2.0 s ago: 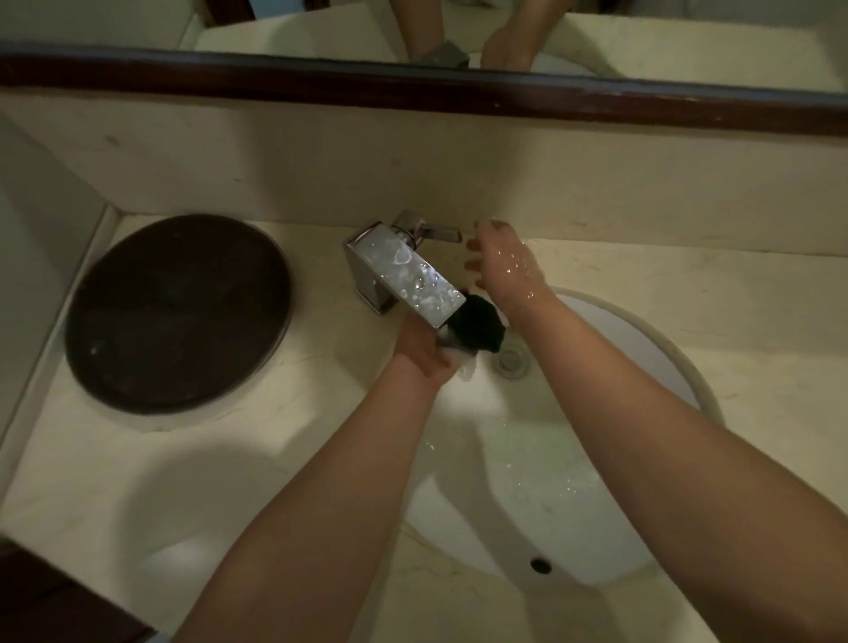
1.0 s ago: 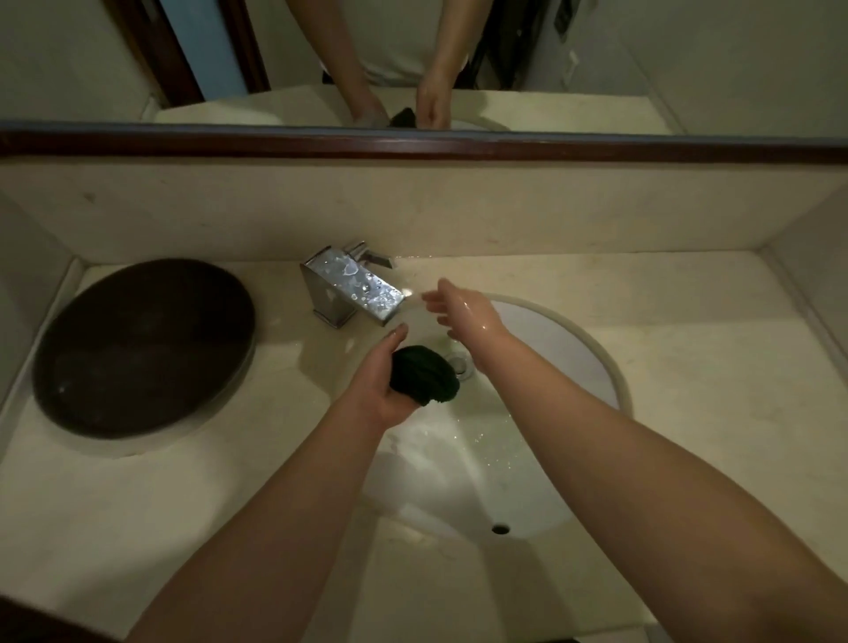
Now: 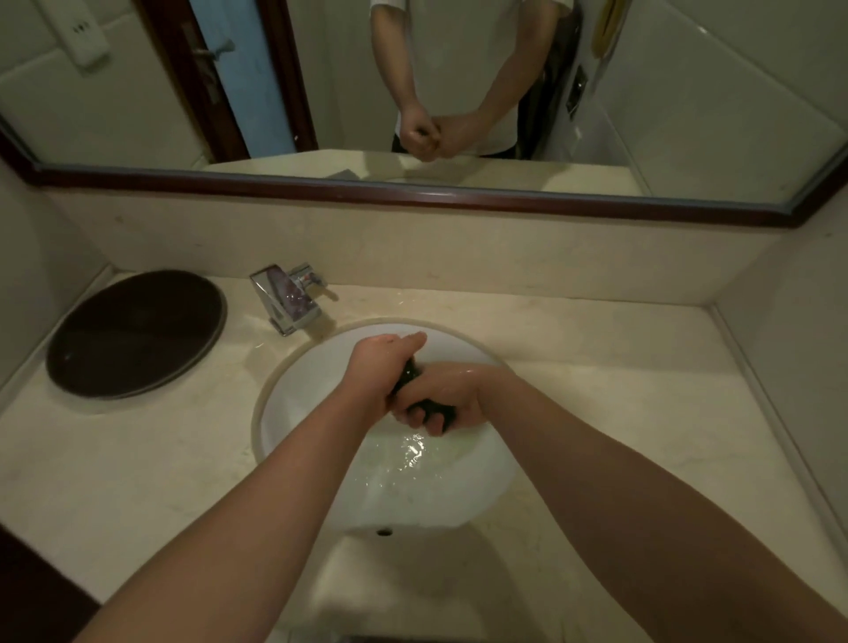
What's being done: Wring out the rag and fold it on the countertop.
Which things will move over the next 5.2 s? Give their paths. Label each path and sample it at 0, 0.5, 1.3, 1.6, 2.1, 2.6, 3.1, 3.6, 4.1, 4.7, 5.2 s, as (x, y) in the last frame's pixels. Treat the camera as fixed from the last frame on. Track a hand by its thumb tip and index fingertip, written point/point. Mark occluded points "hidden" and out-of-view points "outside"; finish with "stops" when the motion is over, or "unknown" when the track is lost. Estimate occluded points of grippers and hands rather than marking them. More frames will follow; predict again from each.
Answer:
dark green rag: (421, 399) (383, 382) (422, 369) (413, 373) (380, 366) (381, 362) (370, 390) (372, 406) (384, 414) (318, 368) (303, 350)
left hand: (423, 337)/(410, 358) (385, 357)/(386, 366) (391, 337)/(413, 310) (360, 352)/(369, 343) (361, 358)/(366, 350) (366, 391)/(359, 389) (371, 420)/(361, 401) (373, 438)/(364, 425) (392, 445)/(390, 438) (312, 328)/(328, 357) (287, 319)/(291, 323)
right hand: (396, 414)/(396, 410) (382, 400)/(385, 405) (385, 383)/(394, 369) (383, 385)/(393, 364) (375, 375)/(382, 378) (383, 381)/(381, 369) (374, 383)/(373, 371) (374, 416)/(379, 402) (388, 409)/(384, 393) (313, 374)/(327, 356) (323, 325)/(311, 322)

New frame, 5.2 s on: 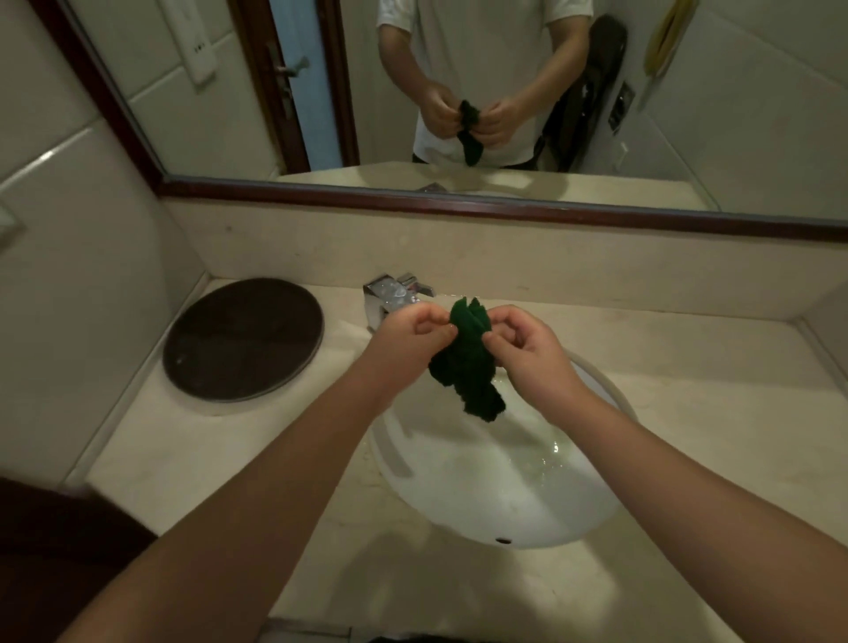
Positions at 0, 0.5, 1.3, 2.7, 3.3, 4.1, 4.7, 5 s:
dark green rag: (469, 358) (497, 337) (333, 339) (268, 491) (275, 483) (271, 430) (260, 385) (281, 392)
left hand: (456, 328)/(459, 332) (467, 273)/(481, 269) (301, 227)/(314, 245) (148, 488)/(164, 483) (210, 564)/(207, 573) (265, 410)/(279, 386) (274, 413)/(242, 357) (192, 379)/(198, 366)
right hand: (485, 335)/(475, 331) (529, 313)/(544, 296) (382, 386)/(385, 369) (331, 419)/(315, 428) (354, 483)/(386, 473) (248, 381)/(233, 364) (258, 356)/(258, 344) (284, 338)/(289, 336)

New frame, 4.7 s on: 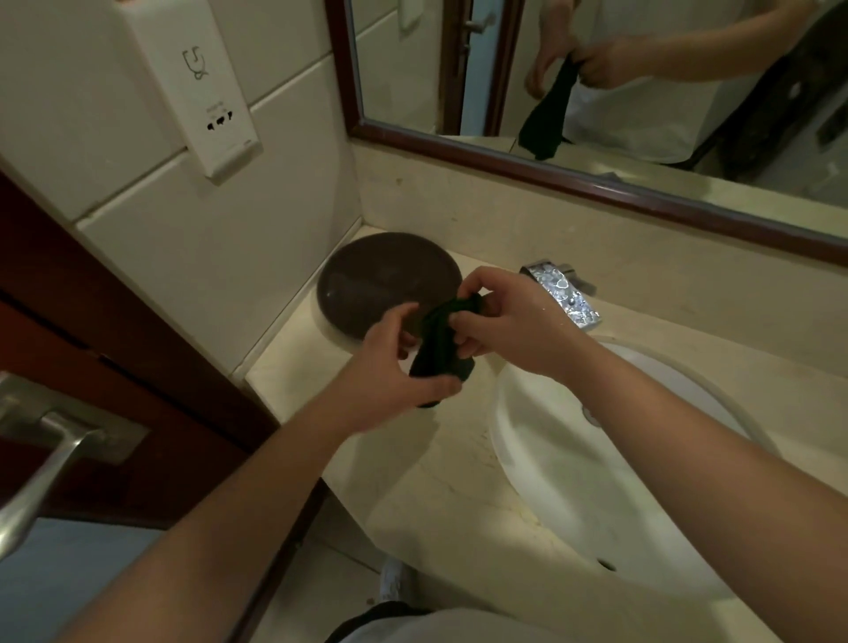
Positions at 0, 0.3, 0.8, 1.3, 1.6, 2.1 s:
dark green rag: (444, 345) (453, 356) (461, 324) (424, 431) (422, 422) (418, 432)
left hand: (453, 375)/(423, 311) (375, 319)/(380, 309) (427, 309)/(431, 302) (394, 468)/(402, 450) (395, 405)/(387, 407) (397, 431)/(384, 431)
right hand: (452, 317)/(457, 306) (469, 304)/(473, 303) (481, 271)/(485, 272) (461, 441)/(466, 438) (444, 384)/(454, 395) (435, 427)/(453, 412)

